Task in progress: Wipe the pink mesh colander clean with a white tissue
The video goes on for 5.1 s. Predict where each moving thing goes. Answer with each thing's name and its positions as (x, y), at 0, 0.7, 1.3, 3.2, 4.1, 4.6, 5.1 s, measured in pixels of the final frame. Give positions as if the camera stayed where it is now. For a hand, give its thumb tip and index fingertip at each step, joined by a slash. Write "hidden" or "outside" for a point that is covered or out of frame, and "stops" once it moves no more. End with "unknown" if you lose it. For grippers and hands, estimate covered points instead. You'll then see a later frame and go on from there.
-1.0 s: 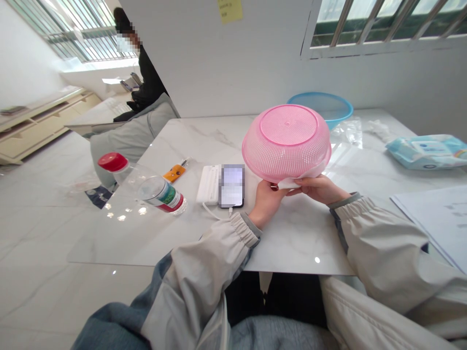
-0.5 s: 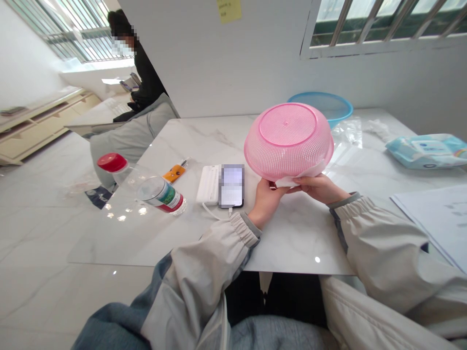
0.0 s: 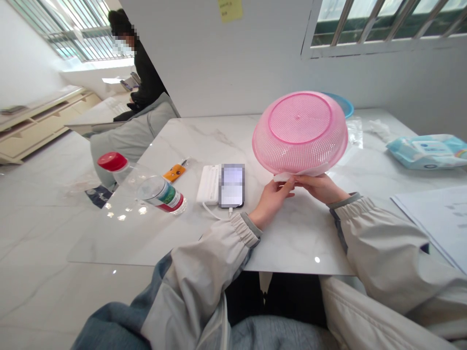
pink mesh colander: (300, 133) (291, 130) (310, 165) (307, 152) (304, 155) (300, 159) (302, 162)
white tissue: (284, 177) (282, 177) hidden (287, 187) (284, 187) (281, 191) (278, 190)
left hand: (297, 176)/(298, 182) (284, 172)/(283, 170) (260, 165)/(272, 164) (276, 167)/(286, 174) (298, 197)/(299, 185) (305, 205)/(310, 183) (300, 205)/(306, 187)
right hand: (294, 177)/(289, 174) (318, 160)/(305, 152) (349, 142)/(338, 144) (336, 155)/(341, 155) unknown

